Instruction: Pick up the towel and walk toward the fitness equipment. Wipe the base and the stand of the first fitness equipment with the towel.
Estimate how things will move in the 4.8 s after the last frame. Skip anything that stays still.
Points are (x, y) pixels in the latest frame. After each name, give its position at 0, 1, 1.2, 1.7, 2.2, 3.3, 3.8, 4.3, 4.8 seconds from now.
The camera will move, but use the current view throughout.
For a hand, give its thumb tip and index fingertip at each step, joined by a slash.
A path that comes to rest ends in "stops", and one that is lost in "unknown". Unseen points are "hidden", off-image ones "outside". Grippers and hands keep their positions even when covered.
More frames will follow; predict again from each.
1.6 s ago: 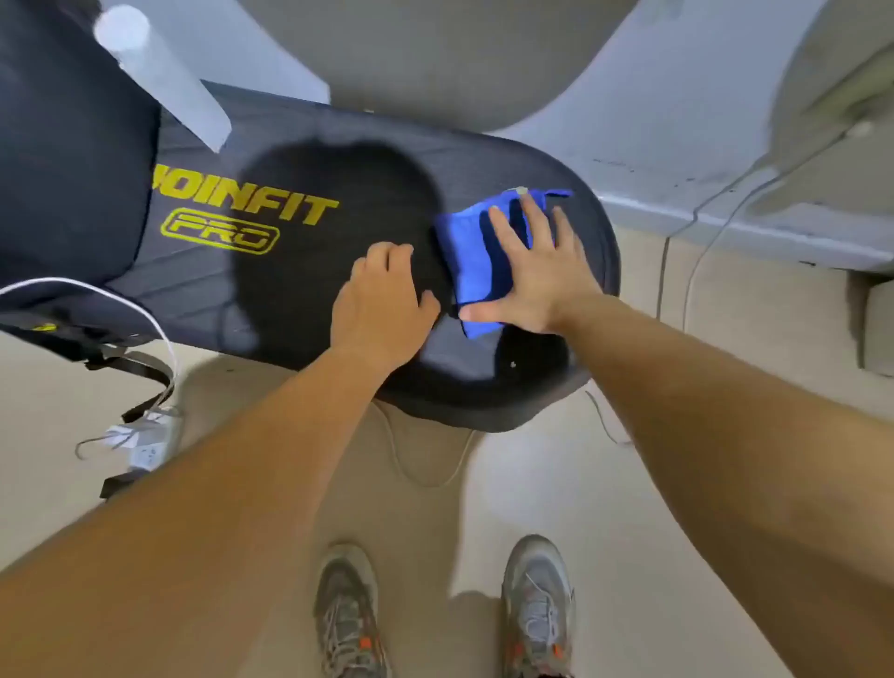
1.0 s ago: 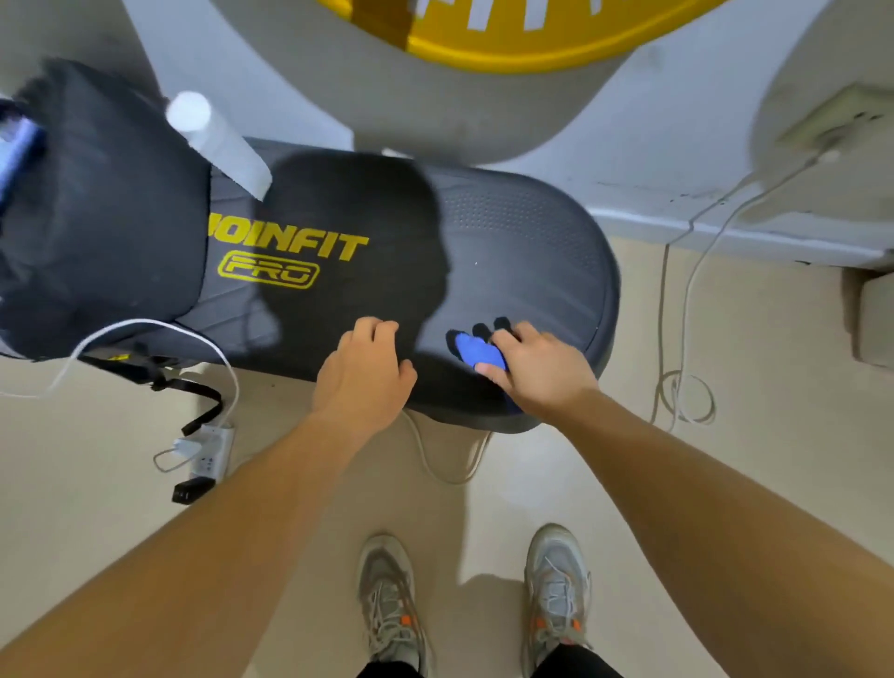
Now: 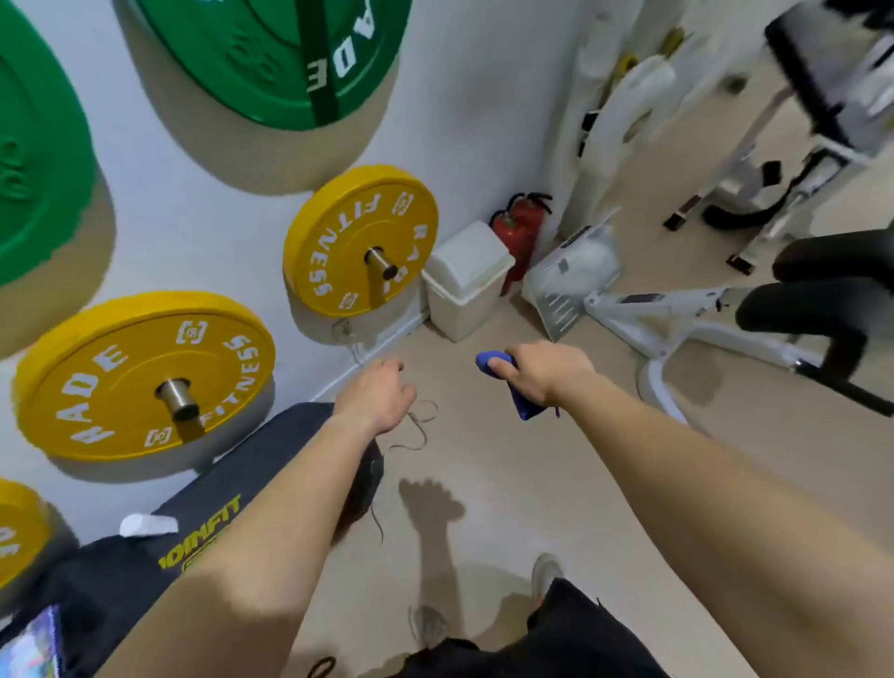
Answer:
blue towel: (513, 379) (855, 327) (840, 293) (801, 243) (734, 266) (707, 294) (664, 296) (623, 300) (633, 298)
left hand: (411, 384)/(399, 362) (743, 279)/(723, 269) (740, 249)/(724, 245) (730, 216)/(718, 218) (695, 256)/(686, 256) (699, 300)/(695, 298) (661, 300)/(655, 296) (613, 307)/(615, 297) (628, 299)/(632, 292)
right hand: (492, 357)/(520, 376) (851, 302)/(858, 328) (834, 272)/(841, 296) (799, 227)/(803, 246) (734, 256)/(736, 266) (708, 289)/(706, 286) (665, 294)/(665, 287) (619, 299)/(624, 290) (632, 297)/(642, 288)

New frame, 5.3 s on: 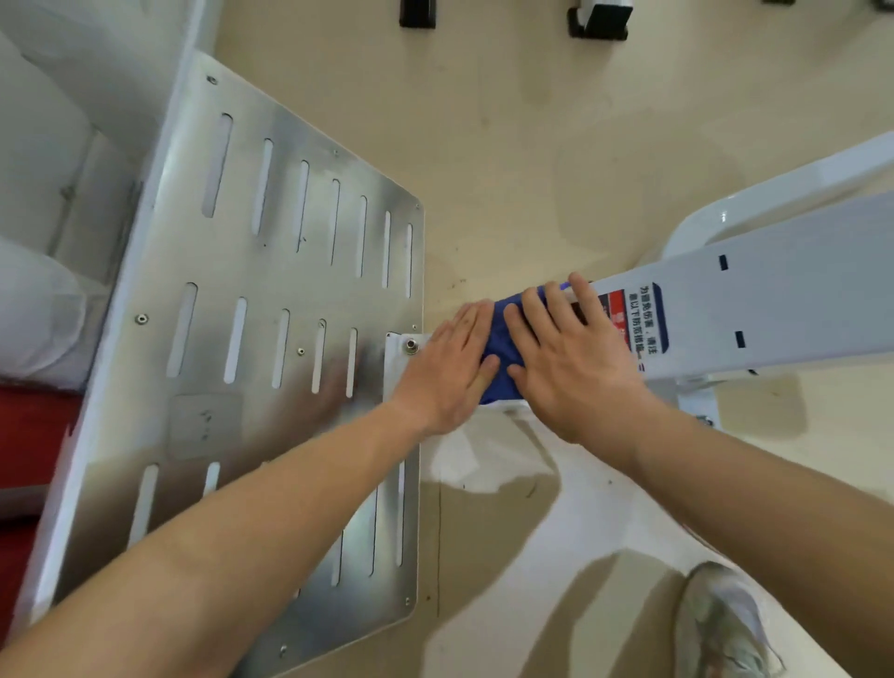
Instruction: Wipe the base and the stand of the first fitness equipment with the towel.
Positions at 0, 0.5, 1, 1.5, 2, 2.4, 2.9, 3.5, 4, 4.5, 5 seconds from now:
blue towel: (506, 347) (500, 343) outside outside outside outside outside outside outside outside outside
left hand: (490, 353)/(484, 304) (489, 343)/(491, 302) (844, 257)/(856, 173) outside outside outside outside outside outside outside (813, 371)/outside
right hand: (510, 358)/(521, 296) (505, 341)/(517, 294) outside outside outside outside outside outside outside outside outside

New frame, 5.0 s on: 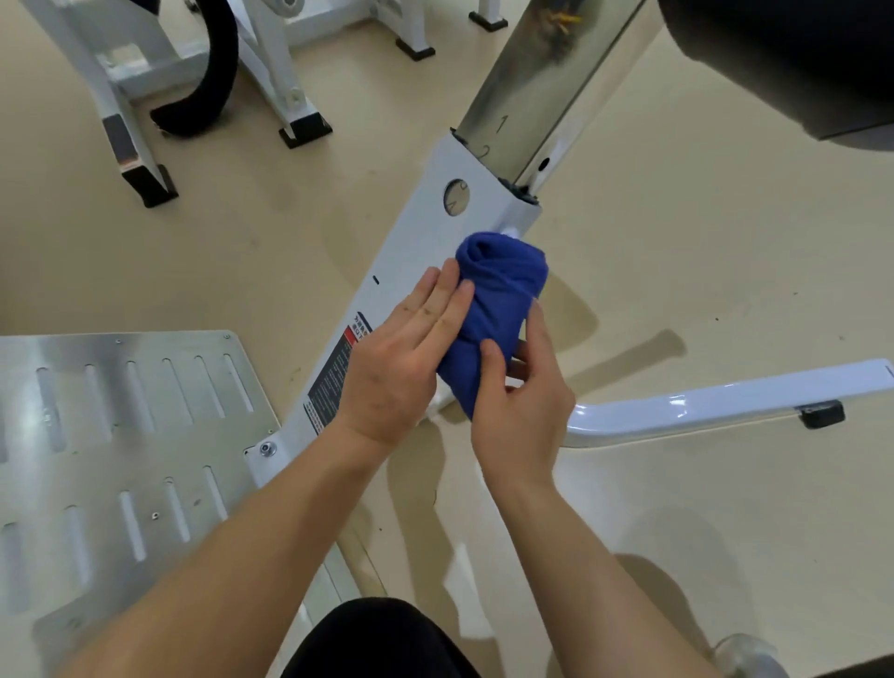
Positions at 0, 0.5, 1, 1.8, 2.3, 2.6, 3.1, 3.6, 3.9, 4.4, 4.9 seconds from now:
blue towel: (489, 308) (448, 310) (418, 341) (389, 379) (374, 407) (388, 386) (327, 466) (328, 464) (334, 470) (418, 495) (408, 410)
left hand: (434, 321)/(461, 280) (415, 343)/(410, 290) (385, 361)/(373, 311) (374, 394)/(338, 353) (365, 402)/(339, 359) (391, 414)/(348, 387) (326, 466)/(283, 447) (326, 465)/(283, 443) (332, 478)/(304, 444) (388, 510)/(390, 497) (404, 449)/(406, 421)
right hand: (493, 339)/(518, 291) (454, 334)/(484, 291) (418, 372)/(449, 327) (402, 421)/(412, 373) (378, 382)/(360, 348) (393, 360)/(364, 332) (320, 460)/(288, 425) (327, 456)/(301, 424) (340, 447)/(330, 437) (451, 478)/(433, 469) (454, 411)/(438, 393)

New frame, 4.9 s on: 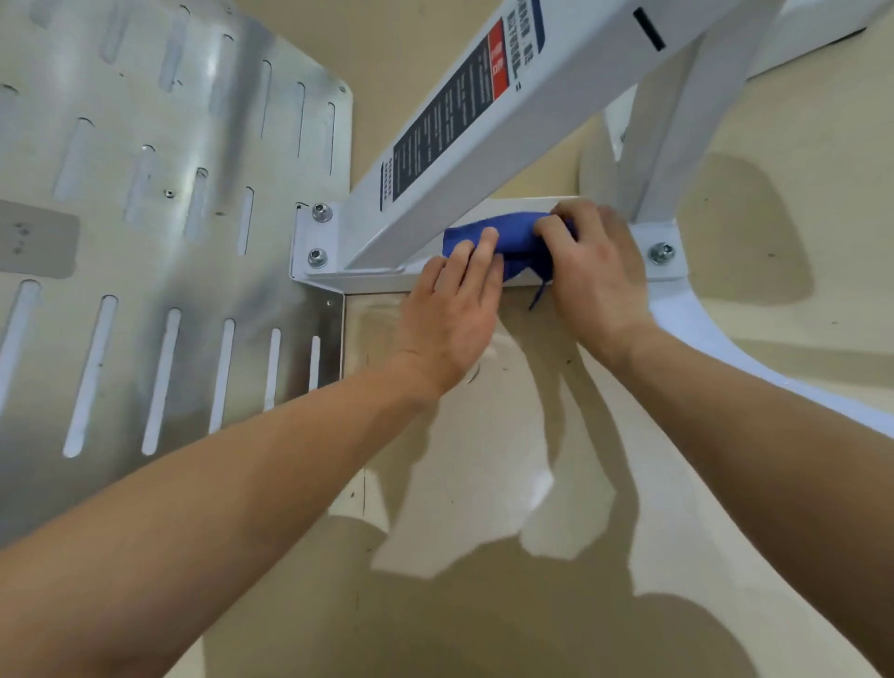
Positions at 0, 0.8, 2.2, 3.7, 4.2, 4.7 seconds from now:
blue towel: (503, 245) (503, 244) (537, 233) (541, 250) (513, 258) (549, 252)
left hand: (473, 287)/(493, 259) (495, 283)/(475, 241) (521, 253)/(520, 219) (519, 274)/(525, 233) (471, 276)/(490, 236) (521, 267)/(546, 242)
right hand: (560, 281)/(553, 244) (519, 261)/(517, 231) (543, 248)/(560, 205) (561, 270)/(568, 230) (516, 301)/(547, 250) (522, 302)/(571, 274)

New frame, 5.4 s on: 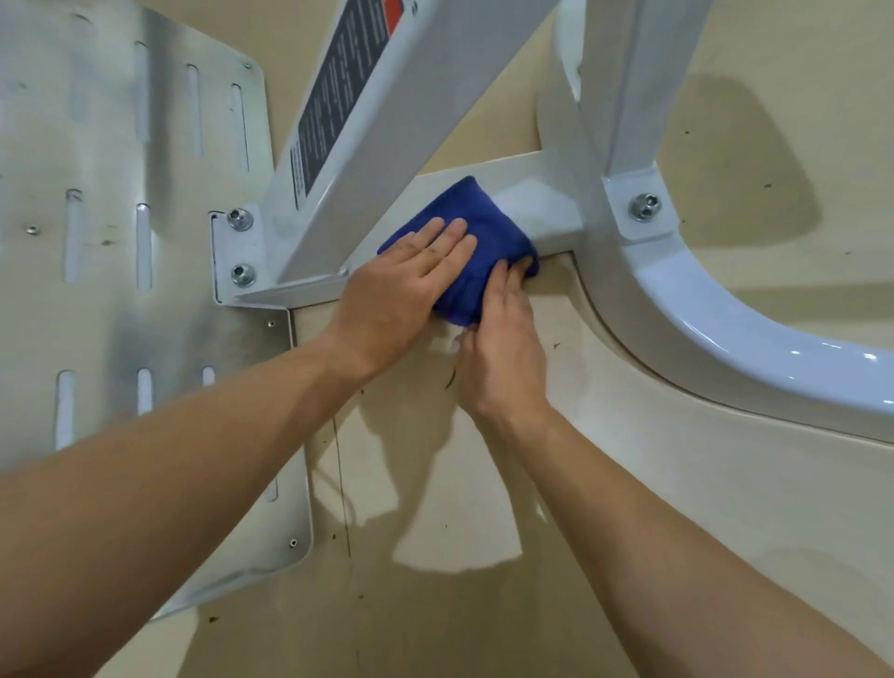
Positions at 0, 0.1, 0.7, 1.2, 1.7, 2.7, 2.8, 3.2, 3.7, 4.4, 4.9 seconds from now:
blue towel: (465, 249) (440, 261) (444, 261) (444, 257) (410, 271) (377, 298) (364, 299) (382, 293) (469, 283) (674, 307) (725, 299)
left hand: (432, 276)/(458, 239) (408, 293)/(431, 254) (475, 305)/(432, 256) (463, 287)/(420, 266) (427, 310)/(376, 276) (374, 306)/(328, 279) (360, 301)/(304, 287) (383, 311)/(328, 284) (458, 322)/(440, 277) (642, 285)/(617, 264) (636, 276)/(614, 264)
right hand: (482, 320)/(506, 256) (467, 337)/(482, 268) (464, 236)/(453, 200) (475, 258)/(449, 205) (439, 271)/(419, 225) (444, 317)/(408, 273) (424, 324)/(391, 277) (446, 315)/(413, 275) (541, 312)/(515, 304) (695, 303)/(715, 243) (747, 272)/(747, 206)

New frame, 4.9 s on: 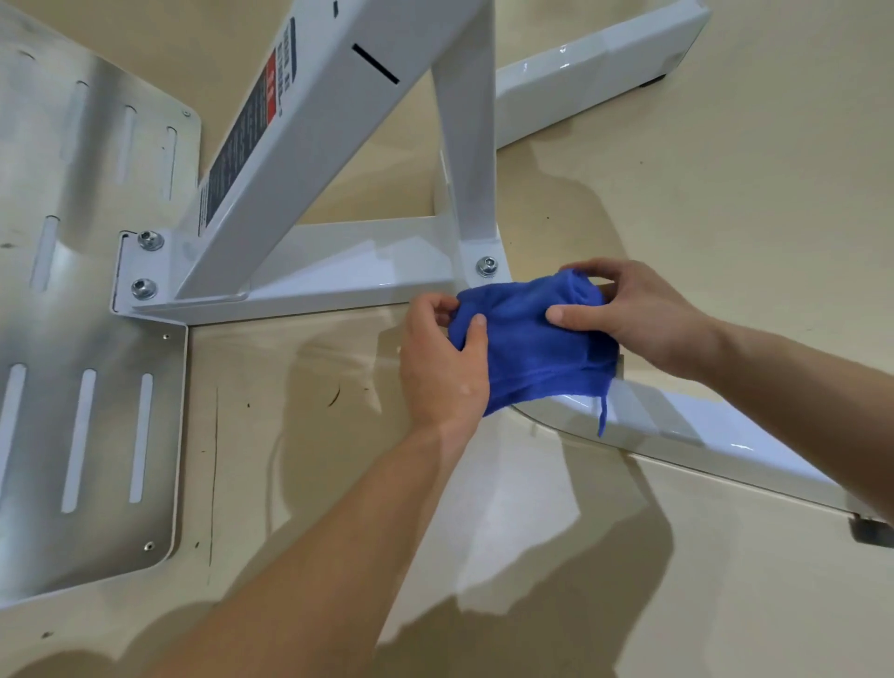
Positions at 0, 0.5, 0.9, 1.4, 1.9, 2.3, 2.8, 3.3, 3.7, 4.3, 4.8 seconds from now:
blue towel: (534, 338) (501, 329) (520, 356) (524, 345) (486, 270) (487, 276) (497, 319) (466, 108) (477, 200) (472, 111) (479, 227)
left hand: (472, 316)/(456, 306) (487, 312)/(471, 288) (512, 351)/(464, 333) (487, 337)/(486, 337) (461, 261)/(468, 268) (459, 255)/(468, 268) (467, 289)/(466, 307) (443, 110)/(429, 129) (455, 186)/(452, 201) (440, 90)/(444, 133) (461, 220)/(448, 224)
right hand: (543, 319)/(554, 273) (512, 297)/(522, 323) (533, 336)/(550, 349) (536, 321)/(530, 318) (503, 234)/(498, 262) (512, 251)/(507, 288) (518, 288)/(531, 316) (482, 70)/(509, 59) (495, 174)/(511, 176) (476, 53)/(515, 52) (500, 211)/(515, 203)

